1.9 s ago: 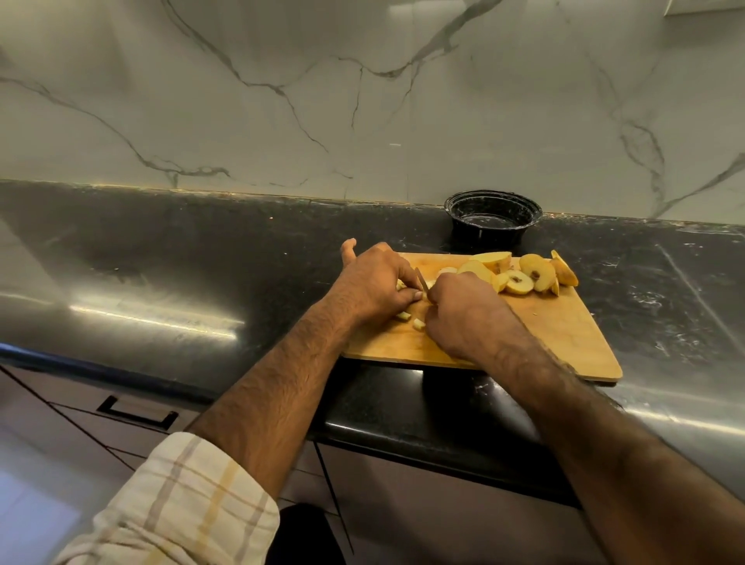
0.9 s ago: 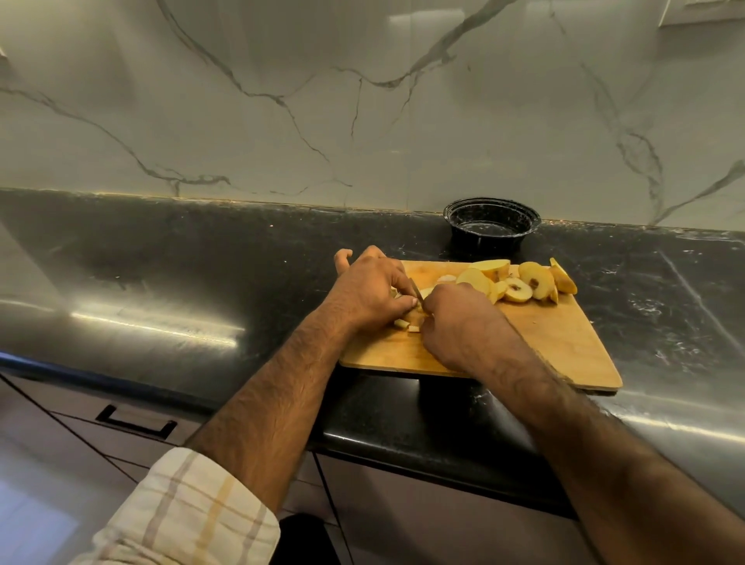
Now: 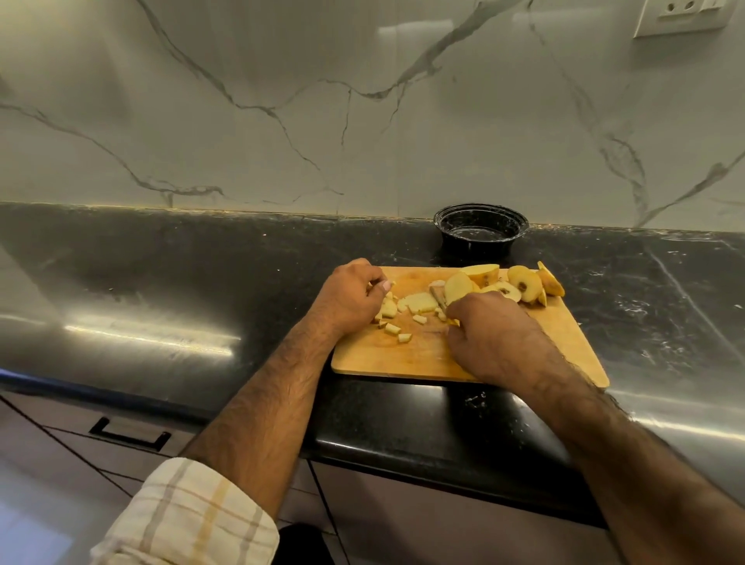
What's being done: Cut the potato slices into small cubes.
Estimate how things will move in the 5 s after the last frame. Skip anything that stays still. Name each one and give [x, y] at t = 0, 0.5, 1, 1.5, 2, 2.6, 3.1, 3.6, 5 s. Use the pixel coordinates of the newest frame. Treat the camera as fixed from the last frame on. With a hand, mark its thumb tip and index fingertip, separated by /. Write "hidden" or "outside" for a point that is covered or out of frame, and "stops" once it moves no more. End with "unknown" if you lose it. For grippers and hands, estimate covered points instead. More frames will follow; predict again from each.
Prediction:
small knife with yellow handle: [443, 306] [440, 307] [436, 313] [452, 303] [458, 311] [453, 306] [433, 311] [482, 277] [475, 288]
diced potato pieces: [414, 304] [414, 304] [405, 307] [407, 309] [407, 309] [407, 309] [406, 310] [412, 321] [412, 321]
left hand: [388, 281]/[387, 283] [376, 270]/[369, 281] [387, 269]/[383, 276] [404, 282]/[396, 285] [399, 286]/[395, 285] [399, 285]/[396, 285] [391, 283]/[392, 280] [386, 275]/[401, 279] [436, 285]/[441, 276]
right hand: [453, 323]/[448, 312] [450, 317]/[443, 307] [446, 325]/[442, 320] [456, 333]/[456, 324] [468, 321]/[464, 312] [461, 312]/[458, 305] [444, 315]/[444, 309] [493, 285]/[495, 282] [482, 287]/[481, 286]

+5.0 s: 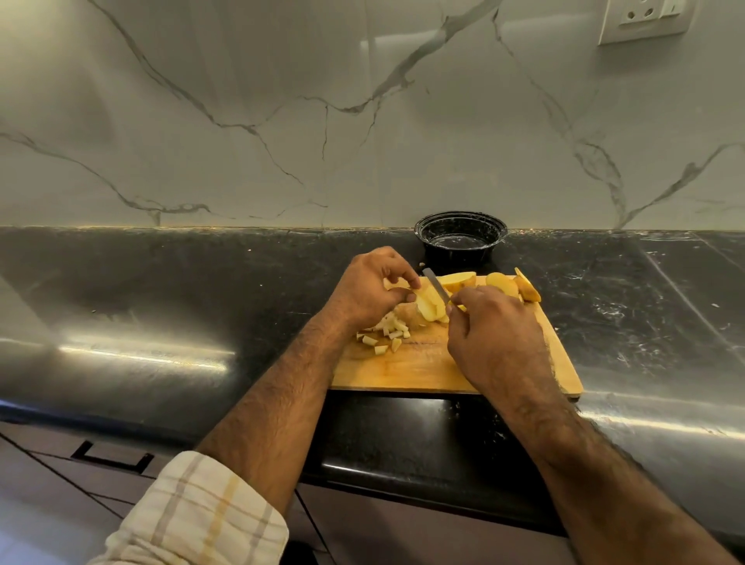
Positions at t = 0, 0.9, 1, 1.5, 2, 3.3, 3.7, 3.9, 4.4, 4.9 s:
small knife with yellow handle: [446, 298] [439, 325] [438, 323] [429, 323] [428, 326] [423, 330] [411, 317] [422, 337] [409, 322] [420, 340]
round potato slice: [421, 299] [405, 307] [409, 309] stops
left hand: [412, 296]/[416, 287] [385, 292]/[398, 289] [387, 294]/[402, 292] [415, 311]/[405, 308] [416, 312]/[401, 314] [404, 313]/[401, 311] [405, 311]/[398, 311] [404, 312]/[398, 309] [399, 315]/[399, 314] [397, 308]/[396, 308]
right hand: [452, 298]/[453, 296] [446, 339]/[447, 319] [445, 334]/[446, 316] [432, 333]/[434, 320] [431, 354]/[433, 344] [424, 350]/[428, 334] [411, 341]/[416, 324] [429, 364]/[429, 349] [408, 344]/[413, 333] [429, 367]/[428, 347]

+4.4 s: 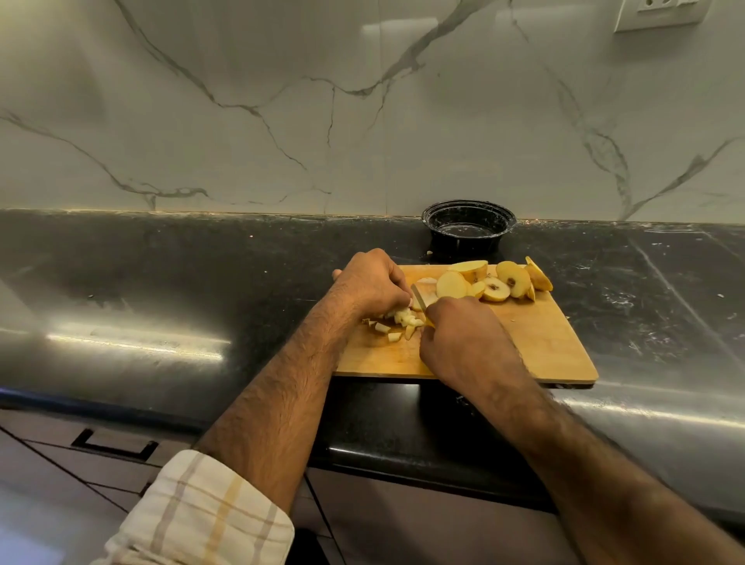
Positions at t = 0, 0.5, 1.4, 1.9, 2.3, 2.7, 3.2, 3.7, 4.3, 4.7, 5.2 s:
small knife with yellow handle: [424, 309] [436, 326] [434, 325] [468, 331] [465, 328] [472, 340] [478, 325] [461, 332] [455, 314] [453, 334] [447, 326]
round potato slice: [421, 299] [422, 300] [424, 299] [431, 301] [433, 299] [430, 304] [443, 313] [447, 318] [440, 315] [444, 318] [430, 318]
left hand: [410, 302]/[411, 301] [409, 295]/[408, 294] [407, 297]/[405, 298] [438, 299]/[404, 288] [428, 308]/[425, 299] [437, 297]/[435, 294] [432, 313]/[438, 303] [441, 308]/[438, 309] [430, 310]/[432, 309] [434, 308]/[431, 310] [424, 311]/[423, 308]
right hand: [424, 330]/[428, 320] [446, 353]/[443, 334] [443, 348]/[439, 329] [474, 346]/[471, 338] [469, 349]/[469, 337] [478, 355]/[473, 340] [480, 339]/[475, 331] [471, 356]/[465, 350] [459, 329]/[459, 323] [458, 361]/[457, 345] [448, 340]/[449, 329]

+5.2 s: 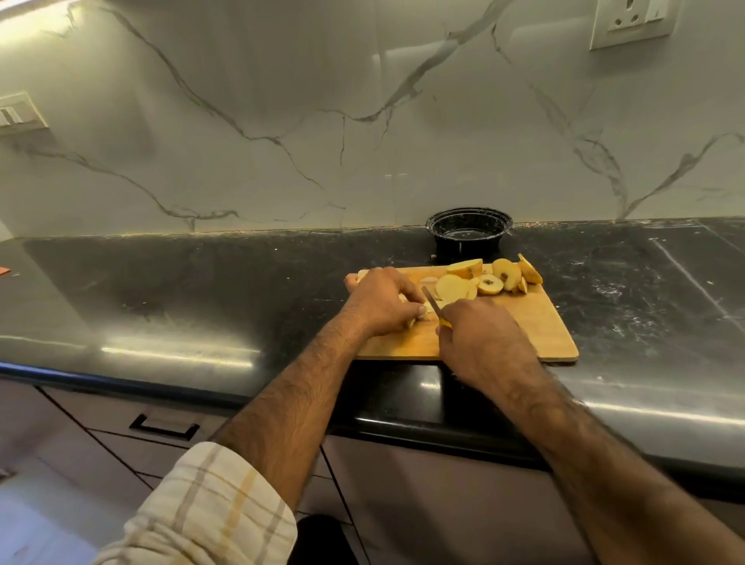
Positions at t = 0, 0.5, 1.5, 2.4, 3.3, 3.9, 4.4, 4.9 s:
small knife with yellow handle: [439, 312] [443, 328] [461, 324] [458, 330] [457, 315] [438, 310] [438, 301] [452, 301]
large round potato slice: [452, 289] [452, 289] [452, 289] [469, 294] stops
left hand: [423, 304]/[422, 302] [425, 302]/[423, 306] [446, 301]/[441, 299] [440, 289]/[448, 289] [400, 282]/[401, 282] [397, 278]/[400, 281] [389, 276]/[393, 278] [437, 287]/[441, 279]
right hand: [439, 323]/[442, 316] [450, 351]/[449, 339] [465, 338]/[467, 345] [464, 341]/[462, 330] [462, 324]/[461, 317] [444, 319]/[442, 312] [443, 307]/[442, 305] [453, 317]/[456, 308]

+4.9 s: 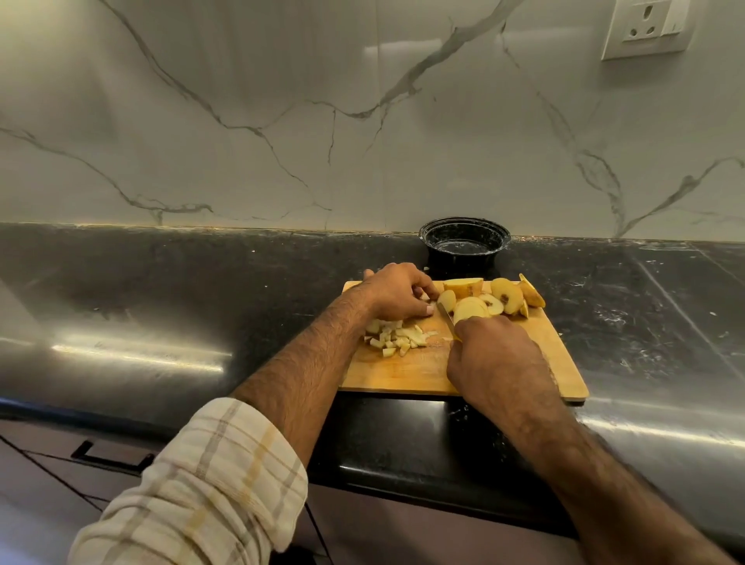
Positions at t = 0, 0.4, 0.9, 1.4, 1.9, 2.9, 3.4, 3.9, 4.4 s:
small knife with yellow handle: [452, 327] [436, 326] [444, 325] [443, 337] [427, 323] [419, 350] [453, 339] [480, 355] [471, 349]
small potato end slice: [448, 301] [448, 301] [448, 301] [448, 301] [448, 301] [448, 301] [448, 301] [451, 303] [427, 318]
left hand: [432, 306]/[437, 297] [414, 303]/[415, 304] [413, 303]/[407, 306] [411, 301]/[406, 306] [365, 296]/[369, 296] [375, 302]/[368, 303] [403, 307]/[396, 305] [462, 289]/[446, 288] [411, 308]/[420, 305]
right hand: [454, 346]/[456, 335] [442, 342]/[441, 337] [452, 336]/[448, 328] [452, 344]/[448, 338] [435, 330]/[433, 319] [420, 366]/[422, 358] [455, 351]/[455, 342] [488, 368]/[484, 355] [471, 370]/[472, 354]

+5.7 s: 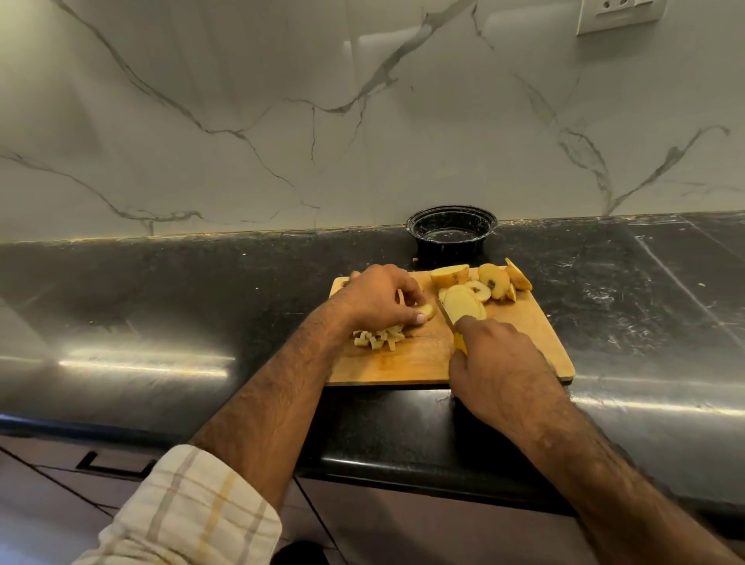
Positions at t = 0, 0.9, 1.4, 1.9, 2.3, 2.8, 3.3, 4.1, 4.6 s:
small knife with yellow handle: [454, 330] [446, 339] [432, 320] [440, 336] [426, 324] [434, 333] [423, 331] [417, 328] [452, 329]
small potato end slice: [424, 312] [425, 325] [424, 324] [424, 323] [420, 328] [420, 328] [418, 324] [417, 324] [437, 331]
left hand: [427, 315]/[426, 303] [426, 321]/[430, 315] [420, 323]/[426, 318] [421, 324]/[423, 318] [413, 326]/[423, 321] [408, 325]/[418, 318] [412, 325]/[418, 321] [405, 324]/[414, 319] [407, 328]/[410, 305]
right hand: [454, 350]/[453, 325] [449, 375]/[446, 359] [432, 355]/[433, 339] [442, 359]/[442, 346] [427, 357]/[429, 340] [434, 353]/[435, 337] [425, 365]/[426, 340] [420, 354]/[421, 339] [459, 338]/[458, 327]

